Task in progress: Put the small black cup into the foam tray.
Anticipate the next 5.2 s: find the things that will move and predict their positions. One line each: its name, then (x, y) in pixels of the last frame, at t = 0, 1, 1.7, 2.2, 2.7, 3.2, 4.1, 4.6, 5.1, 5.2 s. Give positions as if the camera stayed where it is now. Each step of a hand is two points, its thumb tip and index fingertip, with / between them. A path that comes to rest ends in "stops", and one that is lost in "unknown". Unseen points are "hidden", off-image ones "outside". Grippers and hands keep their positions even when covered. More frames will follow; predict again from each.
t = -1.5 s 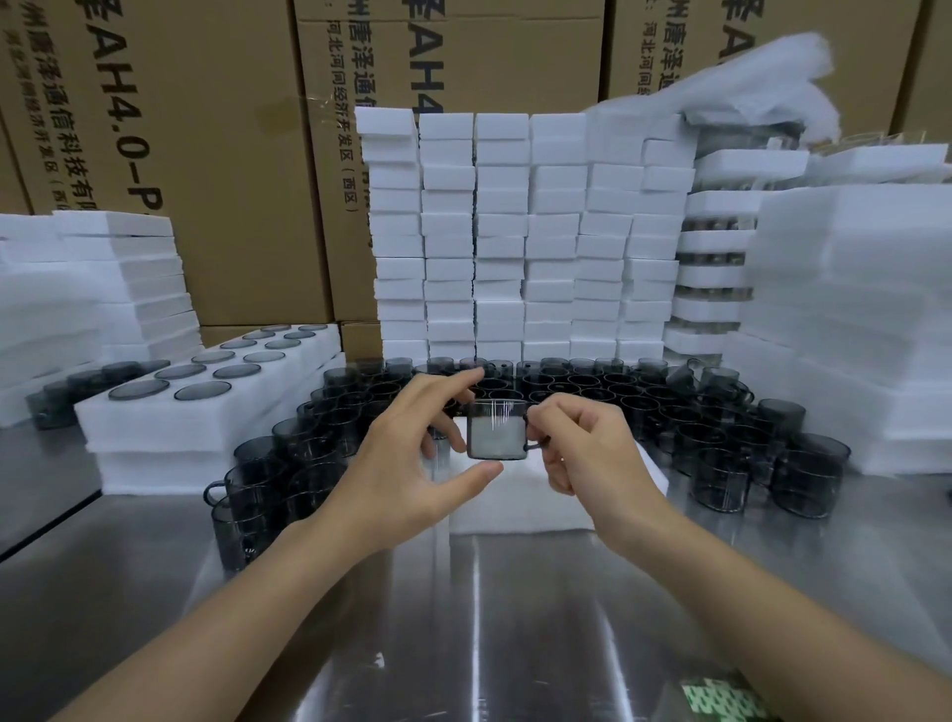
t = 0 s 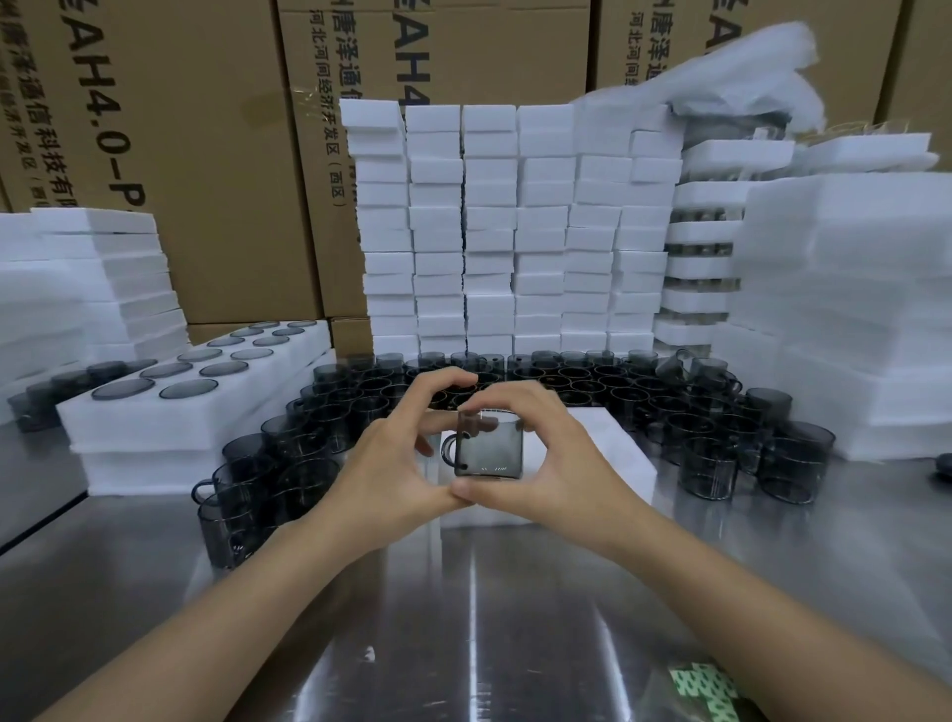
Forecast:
small smoky black glass cup: (488, 445) (487, 419) (597, 405) (584, 430) (592, 439) (597, 446) hidden hidden hidden hidden
white foam tray with six holes: (544, 470) (544, 470) (544, 470) (543, 499) stops
left hand: (485, 487)/(468, 383) (482, 453)/(468, 392) (493, 472)/(459, 499) (492, 483)/(450, 508) (493, 482)/(453, 503) (492, 483)/(456, 504) (407, 402)/(403, 417) (351, 487)/(359, 457) (372, 453)/(345, 443) (366, 442)/(316, 442)
right hand: (459, 489)/(463, 411) (485, 448)/(490, 395) (577, 385)/(595, 402) (558, 415)/(597, 443) (559, 399)/(586, 403) (553, 406)/(601, 410) (525, 447)/(522, 417) (522, 454)/(520, 426) stops

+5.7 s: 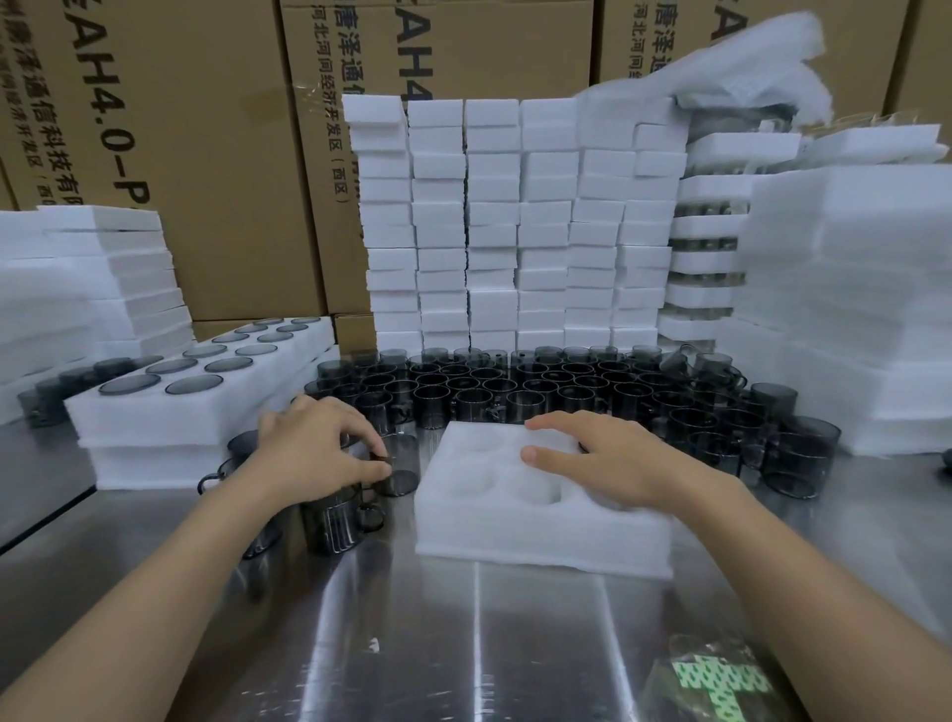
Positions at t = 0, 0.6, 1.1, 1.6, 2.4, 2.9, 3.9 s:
small smoky black glass cup: (393, 464) (478, 378) (497, 390) (481, 410) (495, 400) (498, 401) (541, 395)
left hand: (393, 458)/(383, 455) (490, 402)/(486, 339) (512, 398)/(471, 320) (472, 376)/(477, 388) (456, 351)/(441, 426) (456, 357)/(450, 413) (520, 421)/(530, 354)
right hand: (525, 448)/(523, 422) (522, 446)/(521, 421) (522, 448)/(523, 423) (515, 452)/(512, 378) (512, 433)/(498, 362) (505, 422)/(494, 387) (523, 428)/(520, 362)

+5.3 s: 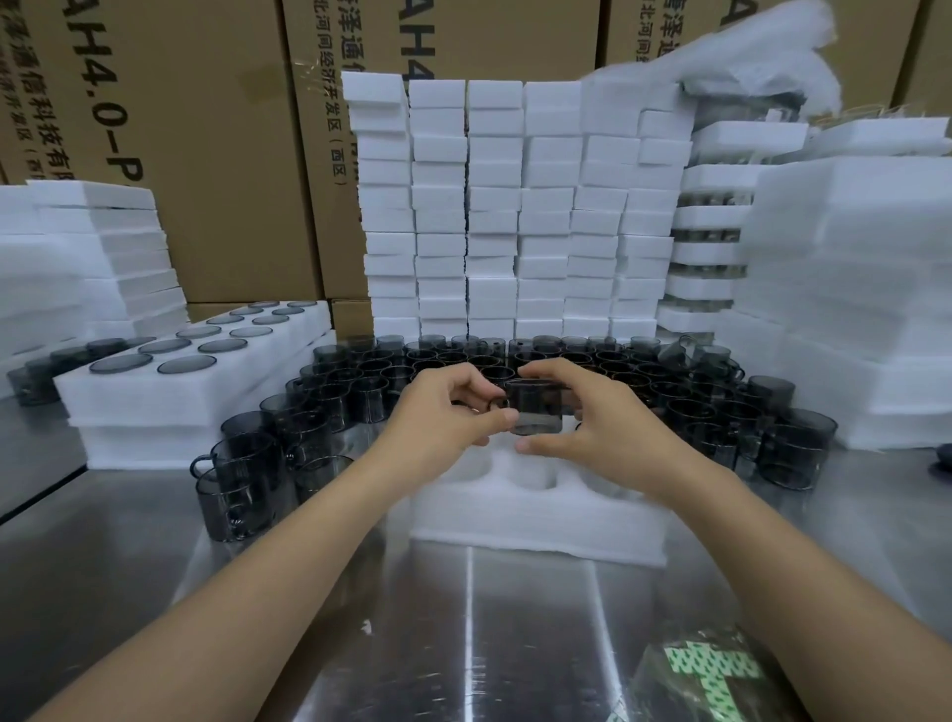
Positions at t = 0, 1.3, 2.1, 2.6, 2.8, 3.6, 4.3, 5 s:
small smoky black glass cup: (533, 405) (540, 406) (541, 410) (539, 420) (537, 425) stops
small smoky black glass cup: (323, 479) (323, 479) (323, 479) (323, 479) (323, 479) (323, 479) (354, 442) (494, 375)
left hand: (513, 416)/(498, 405) (488, 414)/(520, 400) (492, 424)/(518, 426) (501, 426)/(515, 431) (504, 436)/(512, 441) (342, 431)/(350, 443) (369, 424)/(356, 424) (484, 359)/(467, 375)
right hand: (514, 446)/(517, 372) (517, 437)/(521, 375) (521, 417)/(528, 374) (520, 421)/(522, 386) (524, 419)/(521, 404) (530, 428)/(531, 415) (527, 427)/(529, 410) (511, 391)/(530, 384)

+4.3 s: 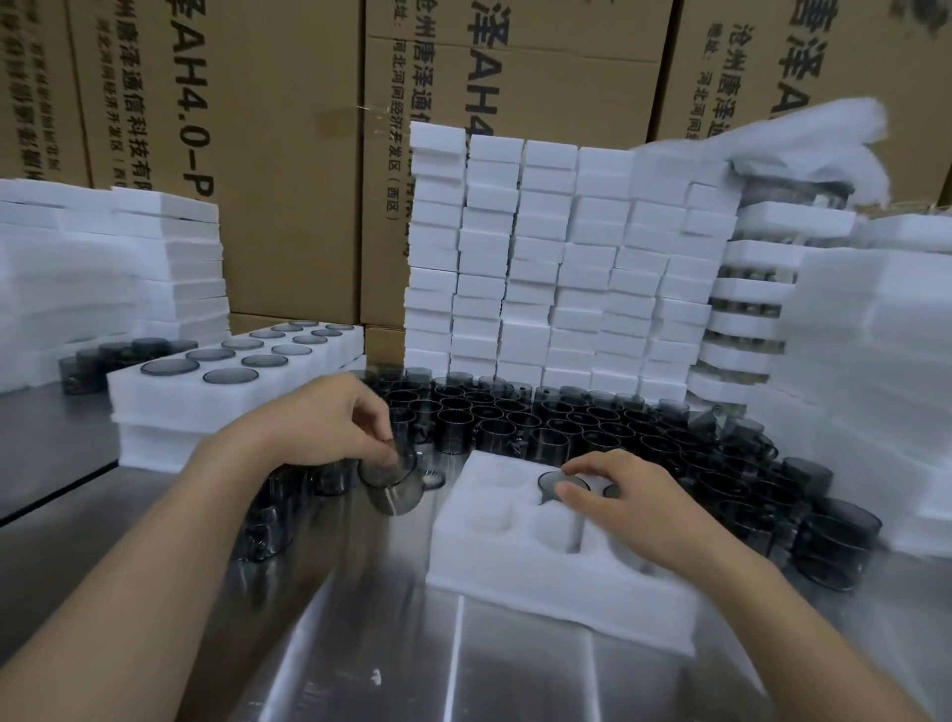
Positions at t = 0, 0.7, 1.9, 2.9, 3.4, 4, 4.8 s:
small smoky black glass cup: (393, 479) (540, 432) (530, 416) (536, 410) (546, 404) stops
left hand: (398, 458)/(385, 457) (519, 407)/(502, 422) (536, 440)/(520, 376) (540, 441)/(518, 389) (511, 389)/(542, 456) (524, 405)/(536, 425) (545, 431)/(533, 375)
right hand: (555, 482)/(557, 464) (547, 445)/(566, 440) (536, 455)/(551, 385) (550, 467)/(568, 387) (528, 447)/(552, 399) (549, 443)/(577, 395) (569, 402)/(540, 420)

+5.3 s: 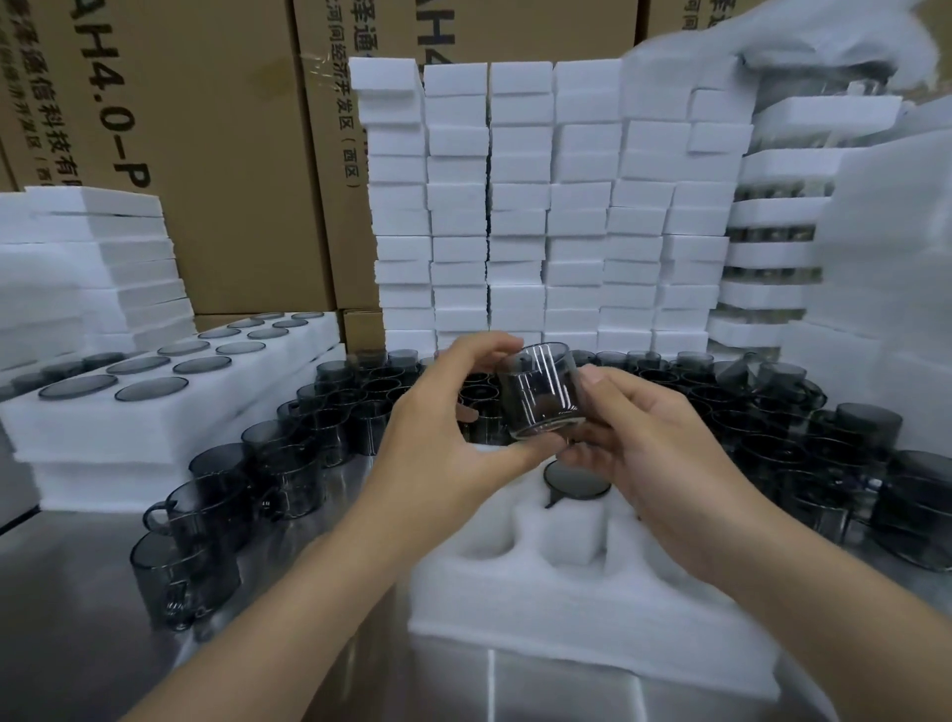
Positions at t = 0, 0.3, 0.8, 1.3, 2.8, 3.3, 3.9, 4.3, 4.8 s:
small smoky black glass cup: (540, 390) (552, 376) (555, 410) (571, 429) (511, 483) (506, 488) stops
small smoky black glass cup: (289, 479) (289, 479) (289, 479) (289, 479) (289, 479) (289, 479) (377, 469) (385, 466) (393, 461)
white foam tray with six holes: (583, 566) (583, 566) (583, 566) (583, 566) (631, 604) stops
left hand: (556, 438)/(521, 344) (544, 430)/(526, 356) (552, 450)/(560, 356) (490, 451)/(515, 435) (483, 443)/(487, 480) (431, 427)/(437, 442) (406, 459)/(382, 440) (400, 461)/(386, 443) (409, 472)/(388, 415)
right hand: (586, 374)/(541, 386) (591, 366)/(566, 379) (544, 393)/(537, 370) (583, 424)/(553, 388) (526, 488)/(499, 416) (513, 503)/(492, 426) (515, 495)/(492, 435) stops

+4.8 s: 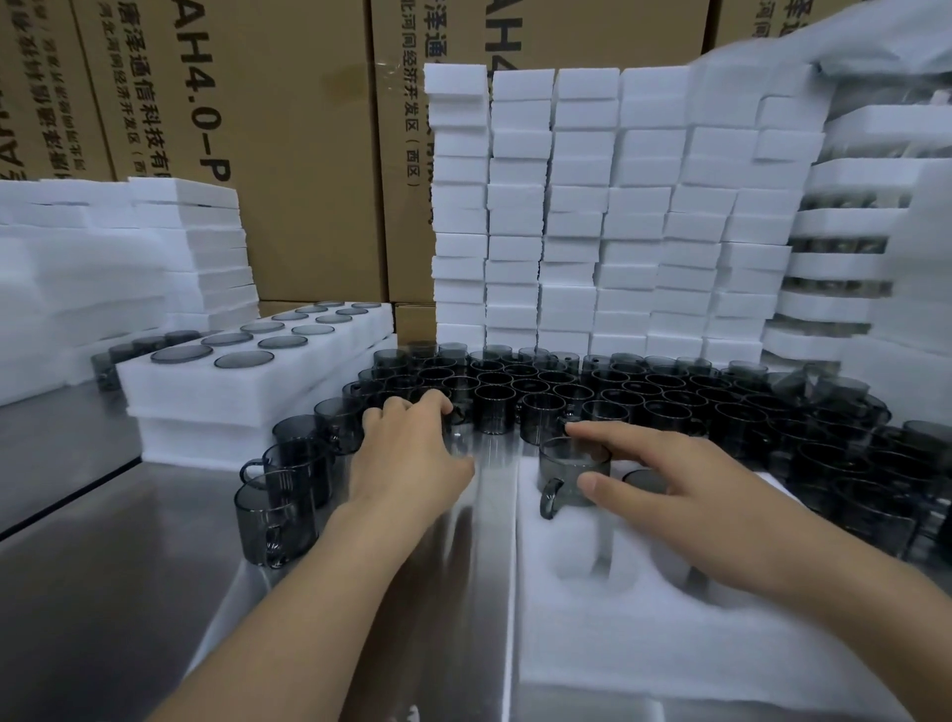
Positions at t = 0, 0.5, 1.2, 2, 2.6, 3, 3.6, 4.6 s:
small smoky black glass cup: (451, 442) (452, 452) (567, 391) (572, 365) (607, 397) (590, 386) (583, 387) (593, 421)
left hand: (467, 453)/(448, 399) (466, 459)/(447, 397) (591, 433)/(566, 355) (543, 336)/(583, 379) (608, 375)/(595, 384) (564, 340)/(601, 385) (566, 337)/(587, 375) (620, 464)/(570, 391)
right hand: (582, 474)/(561, 417) (583, 474)/(561, 440) (589, 438)/(601, 363) (591, 448)/(596, 334) (583, 454)/(617, 348) (617, 384)/(593, 391) (602, 411)/(591, 379) (583, 419)/(590, 384)

